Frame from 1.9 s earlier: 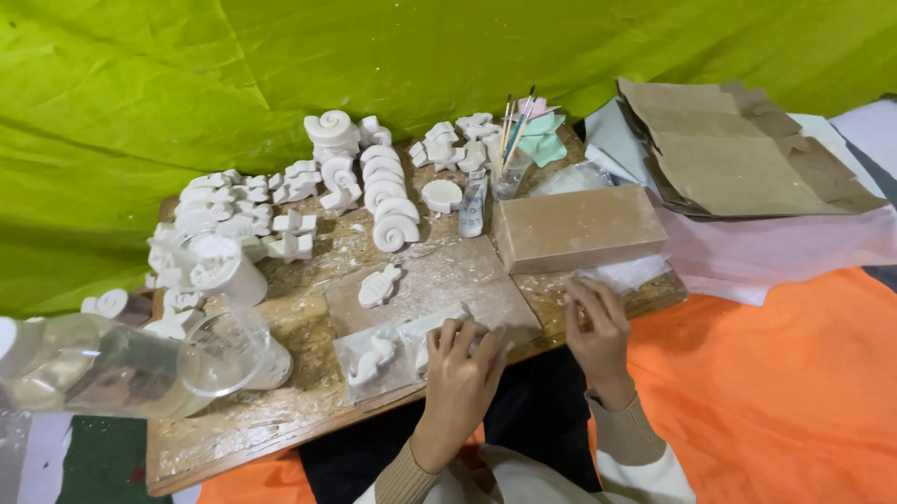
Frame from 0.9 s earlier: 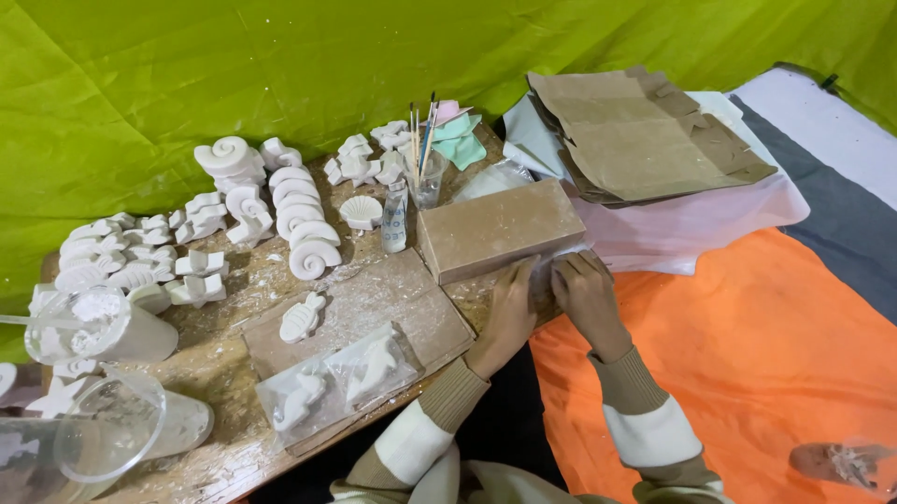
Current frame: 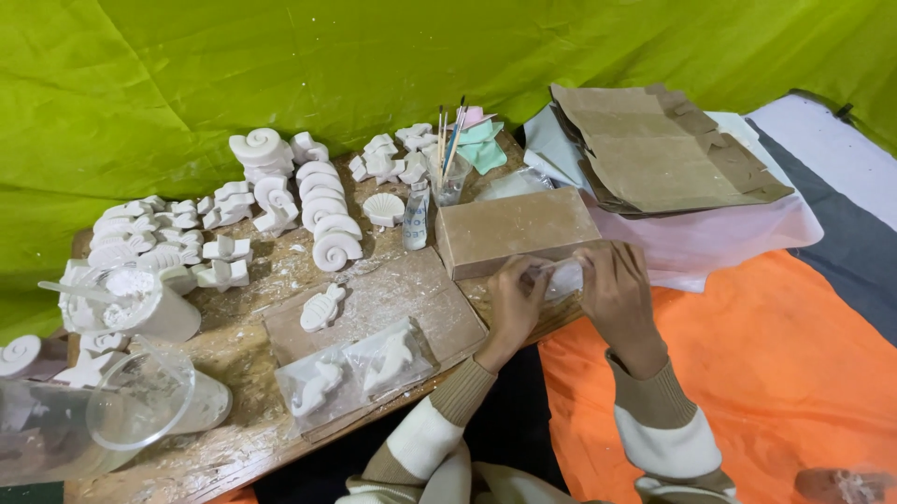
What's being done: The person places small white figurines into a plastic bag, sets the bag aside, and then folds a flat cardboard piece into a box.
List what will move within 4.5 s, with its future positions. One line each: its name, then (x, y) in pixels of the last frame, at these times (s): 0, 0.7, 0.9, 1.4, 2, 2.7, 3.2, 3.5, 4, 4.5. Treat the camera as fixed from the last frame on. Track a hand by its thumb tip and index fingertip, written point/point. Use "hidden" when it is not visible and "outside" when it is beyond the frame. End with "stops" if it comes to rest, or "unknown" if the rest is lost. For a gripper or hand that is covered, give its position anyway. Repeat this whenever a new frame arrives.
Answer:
white fish figurine: (322, 308) (322, 308) (322, 308) (322, 308) (322, 308) (322, 308) (325, 313) (341, 304) (401, 381) (396, 378)
clear plastic bag: (561, 277) (448, 294) (411, 321) (393, 351) (326, 365) (285, 377) (283, 387) (290, 385) (297, 382) (302, 380)
left hand: (554, 272)/(551, 268) (443, 332)/(454, 338) (409, 346)/(417, 366) (375, 362)/(395, 349) (309, 361)/(297, 328) (310, 411)/(261, 388) (305, 423)/(293, 399) (314, 414)/(310, 393) (333, 396)/(325, 377) (341, 395)/(335, 375)
right hand: (574, 253)/(577, 254) (495, 286)/(507, 256) (435, 391)/(446, 330) (421, 392)/(418, 388) (387, 429)/(382, 426) (340, 332)/(322, 303) (339, 326)/(324, 297) (351, 308)/(332, 278) (416, 390)/(423, 364) (409, 398)/(421, 384)

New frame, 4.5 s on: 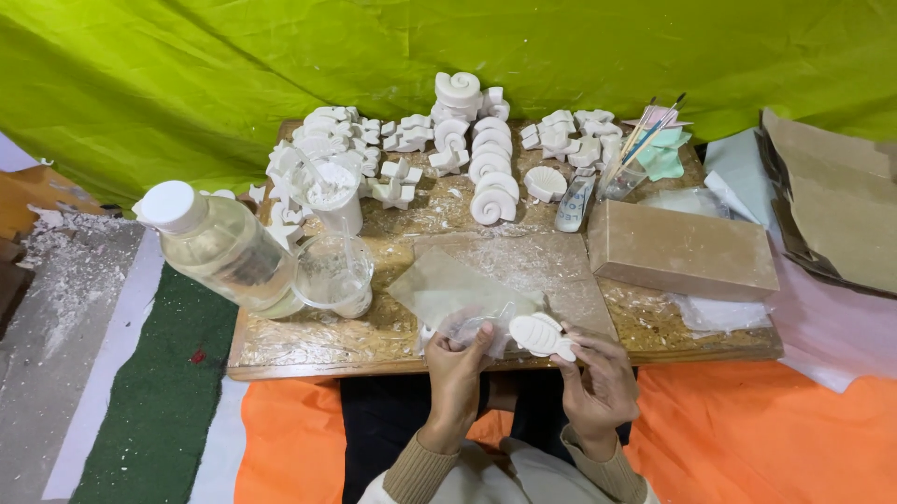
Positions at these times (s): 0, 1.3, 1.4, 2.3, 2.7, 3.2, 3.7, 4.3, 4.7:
white fish figurine: (540, 335) (531, 339) (529, 338) (531, 335) (534, 344) (538, 343) (536, 338) (523, 347) (523, 340)
clear plastic bag: (457, 301) (464, 304) (464, 303) (466, 314) (473, 316) (483, 308) stops
left hand: (490, 328)/(482, 310) (520, 344)/(511, 340) (518, 345)/(511, 332) (532, 375)/(513, 322) (523, 379)/(506, 326) (512, 381)/(515, 332) (513, 374)/(519, 322) (497, 332)/(510, 329) (528, 351)/(524, 335)
right hand: (552, 356)/(573, 348) (534, 365)/(552, 324) (539, 362)/(548, 324) (535, 369)/(547, 351) (528, 388)/(557, 338) (531, 381)/(562, 333) (526, 375)/(562, 329) (524, 378)/(544, 330) (521, 376)/(548, 334)

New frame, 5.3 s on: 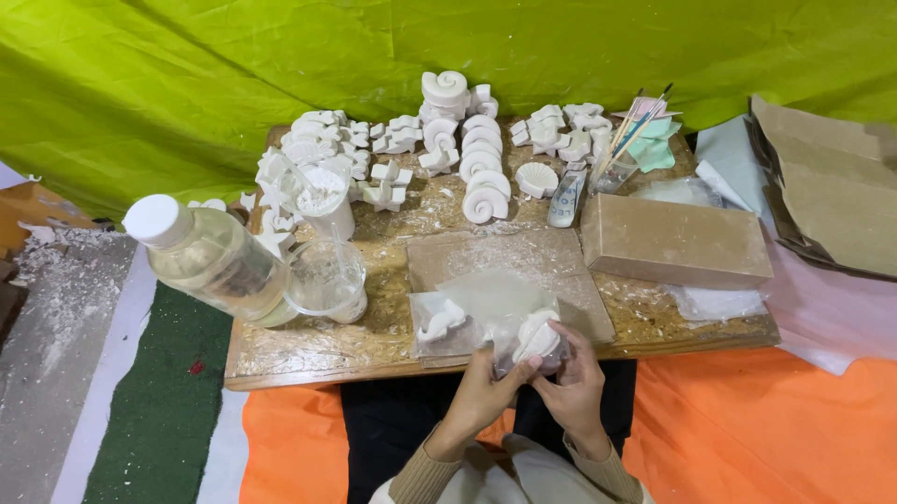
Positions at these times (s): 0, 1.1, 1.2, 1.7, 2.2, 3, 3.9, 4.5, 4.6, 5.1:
white fish figurine: (537, 337) (541, 330) (538, 331) (528, 328) (540, 344) (510, 338) (480, 329) (487, 341) (490, 344) (496, 352)
clear plastic bag: (502, 315) (510, 299) (510, 300) (497, 297) (500, 341) (513, 334) (500, 321) (503, 341) stops
left hand: (535, 362)/(539, 370) (527, 368)/(528, 357) (523, 367)/(521, 361) (523, 375)/(516, 372) (518, 360)/(520, 364) (485, 342)/(500, 331) (457, 333)/(475, 325) (464, 332)/(476, 353) (466, 334)/(477, 362) (476, 335)/(478, 368)
right hand: (525, 370)/(552, 325) (528, 357)/(553, 322) (527, 356)/(549, 322) (541, 357)/(544, 329) (554, 360)/(555, 354) (590, 339)/(587, 332) (559, 335)/(575, 325) (513, 383)/(511, 332) (511, 382)/(509, 337) (501, 394)/(503, 327)

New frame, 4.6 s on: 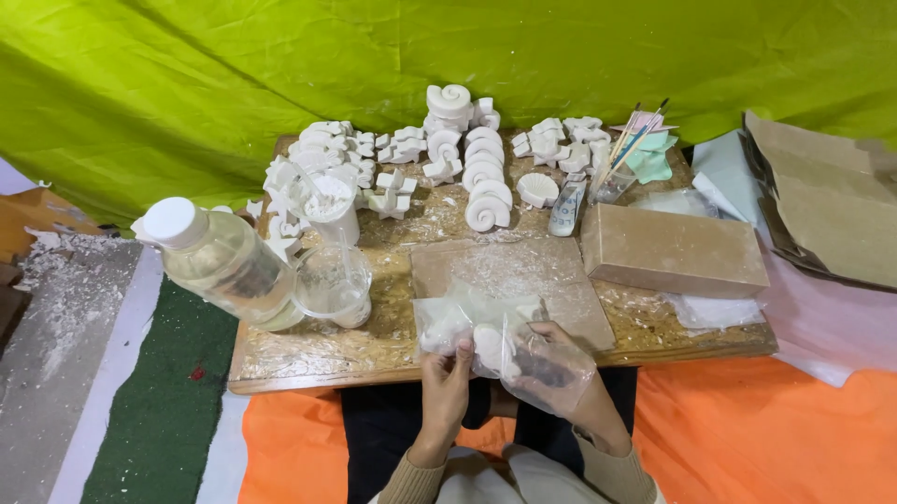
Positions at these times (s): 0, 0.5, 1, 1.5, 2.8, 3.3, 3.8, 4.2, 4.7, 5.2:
white fish figurine: (492, 350) (498, 358) (513, 340) (517, 337) (486, 341) (470, 348) (464, 351) (478, 365) (492, 390) (508, 401)
clear plastic bag: (507, 347) (505, 352) (509, 347) (517, 350) (550, 325) (534, 323) (525, 313) (531, 321) (520, 337) (514, 342)
left hand: (469, 340)/(479, 367) (478, 341)/(480, 374) (484, 344)/(491, 347) (495, 358)/(494, 334) (452, 342)/(483, 321) (473, 344)/(472, 312) (468, 352)/(460, 316) (476, 364)/(475, 334) (483, 393)/(482, 359) (500, 401)/(489, 346)
right hand: (513, 388)/(511, 343) (503, 400)/(506, 333) (503, 375)/(528, 331) (514, 377)/(534, 323) (594, 348)/(595, 339) (601, 322)/(605, 333) (555, 348)/(555, 314) (561, 321)/(556, 311) (575, 285)/(575, 273) (514, 280)/(511, 268)

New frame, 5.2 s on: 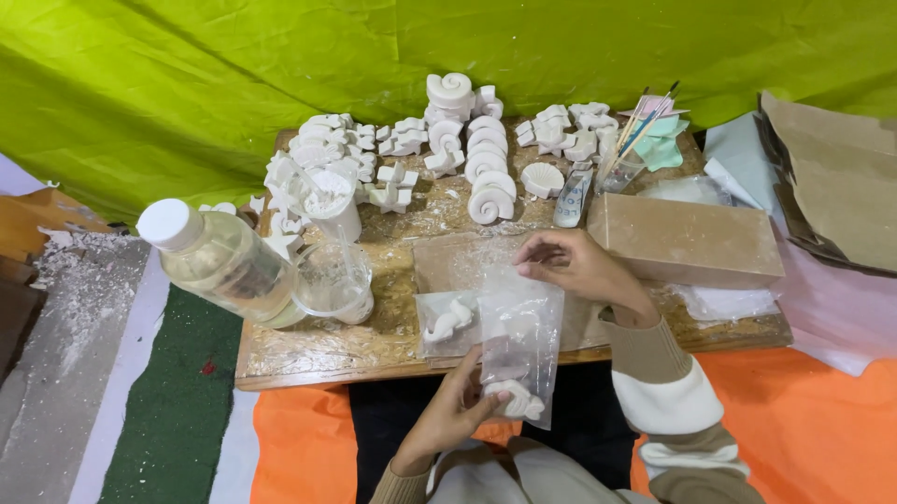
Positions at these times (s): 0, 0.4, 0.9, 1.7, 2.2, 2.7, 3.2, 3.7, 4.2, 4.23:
white fish figurine: (514, 399) (515, 397) (511, 318) (508, 319) (507, 318) (508, 319) hidden hidden hidden hidden
clear plastic bag: (520, 339) (528, 340) (506, 269) (506, 286) (506, 301) (508, 308) (508, 308) (507, 309) (513, 298) (513, 299)
left hand: (506, 399)/(495, 343) (505, 392)/(509, 334) (494, 309)/(480, 262) (486, 270)/(494, 273) (487, 277)/(487, 280) (487, 277)/(487, 272) (493, 265)/(482, 259) (493, 265)/(485, 260) (498, 270)/(498, 243) (498, 269)/(498, 242)
right hand: (520, 276)/(516, 264) (524, 247)/(518, 231) (541, 298)/(569, 243) (537, 290)/(542, 255) (539, 309)/(534, 299) (545, 303)/(535, 303) (543, 298)/(534, 290) (531, 308)/(538, 292) (532, 314)/(530, 315) (532, 315)/(528, 314)

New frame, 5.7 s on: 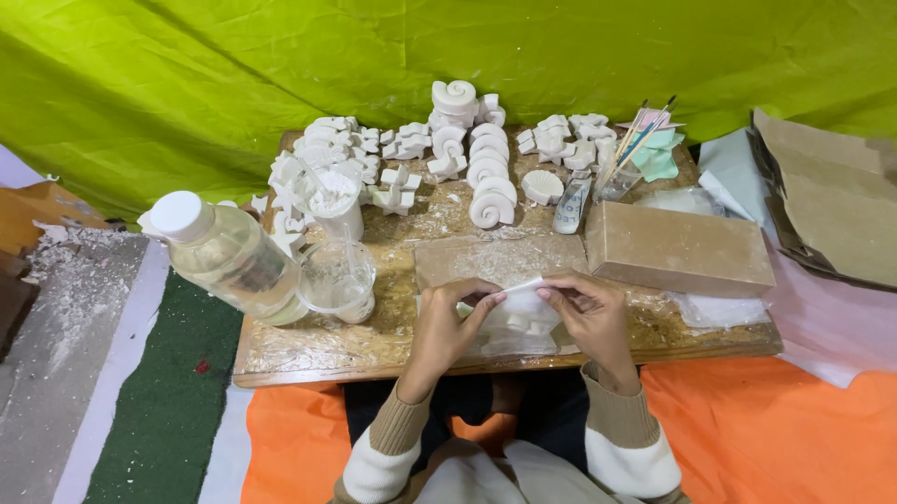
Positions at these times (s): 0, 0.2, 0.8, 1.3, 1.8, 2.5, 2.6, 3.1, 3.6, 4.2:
white fish figurine: (530, 322) (528, 323) (521, 317) (512, 319) (515, 323) (493, 328) (490, 318) (493, 302) (536, 272) (556, 215)
clear plastic bag: (523, 314) (523, 315) (521, 310) (515, 316) (515, 316) (493, 317) (490, 310) (491, 293) (542, 265) (560, 208)
left hand: (499, 297)/(504, 294) (498, 295)/(504, 292) (492, 296)/(493, 282) (495, 303)/(496, 295) (491, 291)/(488, 296) (490, 327)/(453, 287) (489, 320)/(445, 282) (481, 300)/(445, 266) (466, 307)/(455, 276) (458, 317)/(446, 284)
right hand: (541, 295)/(540, 292) (545, 291)/(545, 279) (528, 336)/(529, 298) (533, 319)/(524, 312) (539, 299)/(528, 304) (508, 337)/(516, 291) (509, 328)/(512, 294) (511, 305)/(512, 275) (553, 280)/(568, 244) (572, 214)/(587, 186)

